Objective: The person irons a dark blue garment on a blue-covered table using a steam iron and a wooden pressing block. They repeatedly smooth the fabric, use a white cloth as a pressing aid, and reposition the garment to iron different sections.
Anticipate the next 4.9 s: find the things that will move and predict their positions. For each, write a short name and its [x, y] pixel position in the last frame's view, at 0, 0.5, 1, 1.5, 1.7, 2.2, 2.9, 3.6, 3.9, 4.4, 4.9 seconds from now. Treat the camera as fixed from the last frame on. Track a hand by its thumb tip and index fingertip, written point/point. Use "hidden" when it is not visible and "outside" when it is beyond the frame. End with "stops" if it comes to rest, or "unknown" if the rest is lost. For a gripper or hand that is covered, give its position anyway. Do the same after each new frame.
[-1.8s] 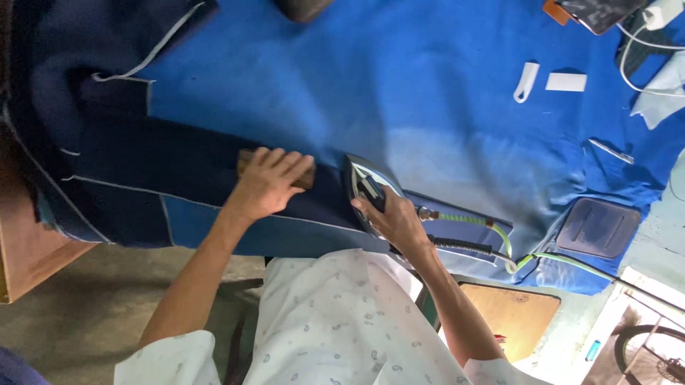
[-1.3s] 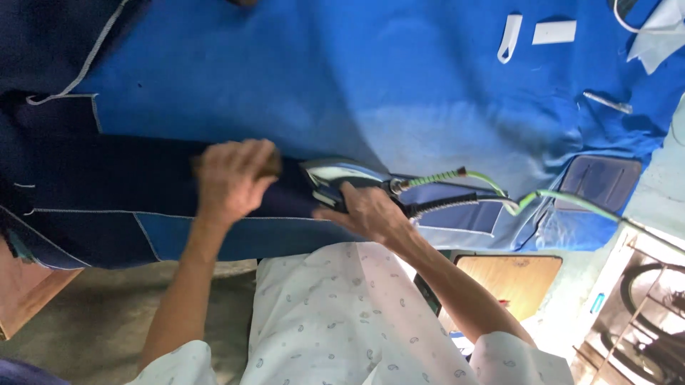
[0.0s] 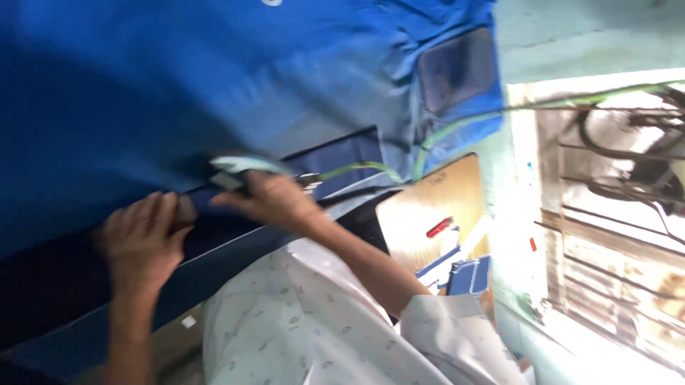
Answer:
steam iron: [255, 179] [196, 218] [210, 200] [320, 162] [287, 175] [242, 183] [376, 132] [344, 149] [377, 126] [388, 120] [465, 113]
wooden pressing block: [148, 219] [52, 261] [97, 244] [224, 188] [166, 206] [144, 214] [298, 161] [249, 175] [301, 159] [319, 150] [364, 138]
left hand: [184, 226]/[166, 198] [114, 246]/[73, 223] [150, 238]/[125, 210] [259, 194]/[253, 165] [209, 206]/[195, 177] [191, 212]/[171, 184] [330, 166]/[328, 139] [287, 174]/[272, 148] [331, 164]/[327, 138] [346, 156]/[345, 130] [388, 147]/[390, 123]
right hand: [221, 205]/[236, 185] [174, 269]/[207, 236] [172, 227]/[213, 213] [289, 165]/[319, 167] [265, 215]/[293, 193] [211, 214]/[245, 200] [351, 128]/[373, 141] [326, 180]/[345, 168] [358, 139]/[376, 142] [368, 123]/[383, 131] [459, 85]/[463, 113]

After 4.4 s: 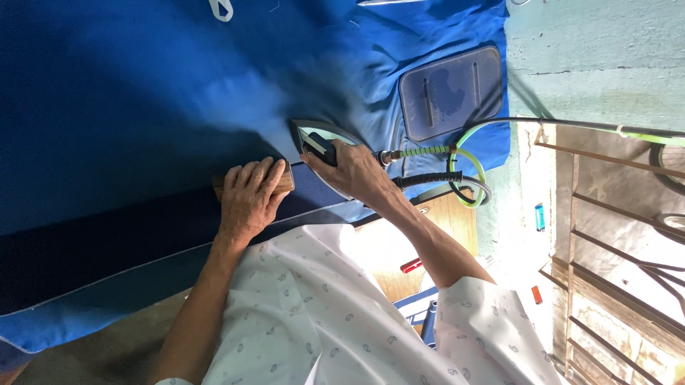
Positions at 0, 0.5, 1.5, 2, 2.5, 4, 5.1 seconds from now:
steam iron: [334, 155] [417, 158] [201, 221] outside outside [403, 163] [425, 133]
wooden pressing block: [254, 181] [315, 168] [92, 225] outside outside [300, 172] [121, 216]
left hand: [288, 188]/[285, 162] [344, 179]/[345, 154] [116, 231]/[91, 207] outside outside [328, 178]/[332, 154] [156, 224]/[144, 193]
right hand: [305, 158]/[331, 165] [407, 129]/[416, 159] [214, 256]/[242, 223] [14, 307]/[50, 267] outside/[18, 270] [391, 134]/[400, 158] [459, 77]/[446, 111]

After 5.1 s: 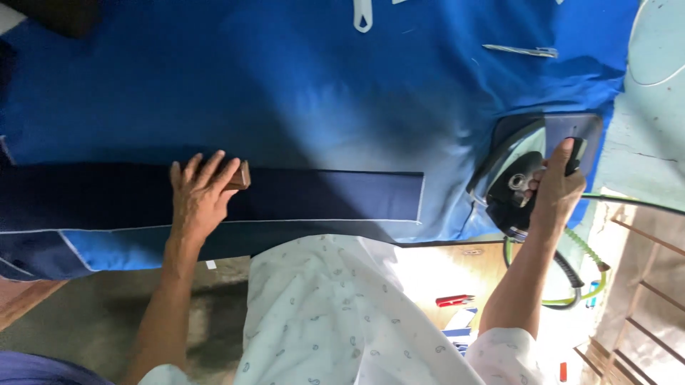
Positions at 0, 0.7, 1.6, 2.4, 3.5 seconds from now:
steam iron: [519, 182] [449, 181] [449, 181] [449, 181] hidden
wooden pressing block: [214, 176] [277, 81] stops
dark blue garment: [118, 196] [118, 196] [208, 145] [152, 207] outside
left hand: [241, 193]/[244, 163] [132, 138]/[130, 105] outside [71, 292]/[59, 273] outside
right hand: [568, 140]/[539, 166] [327, 186]/[330, 184] [26, 123]/[99, 115] [67, 250]/[35, 227] outside/[129, 370]

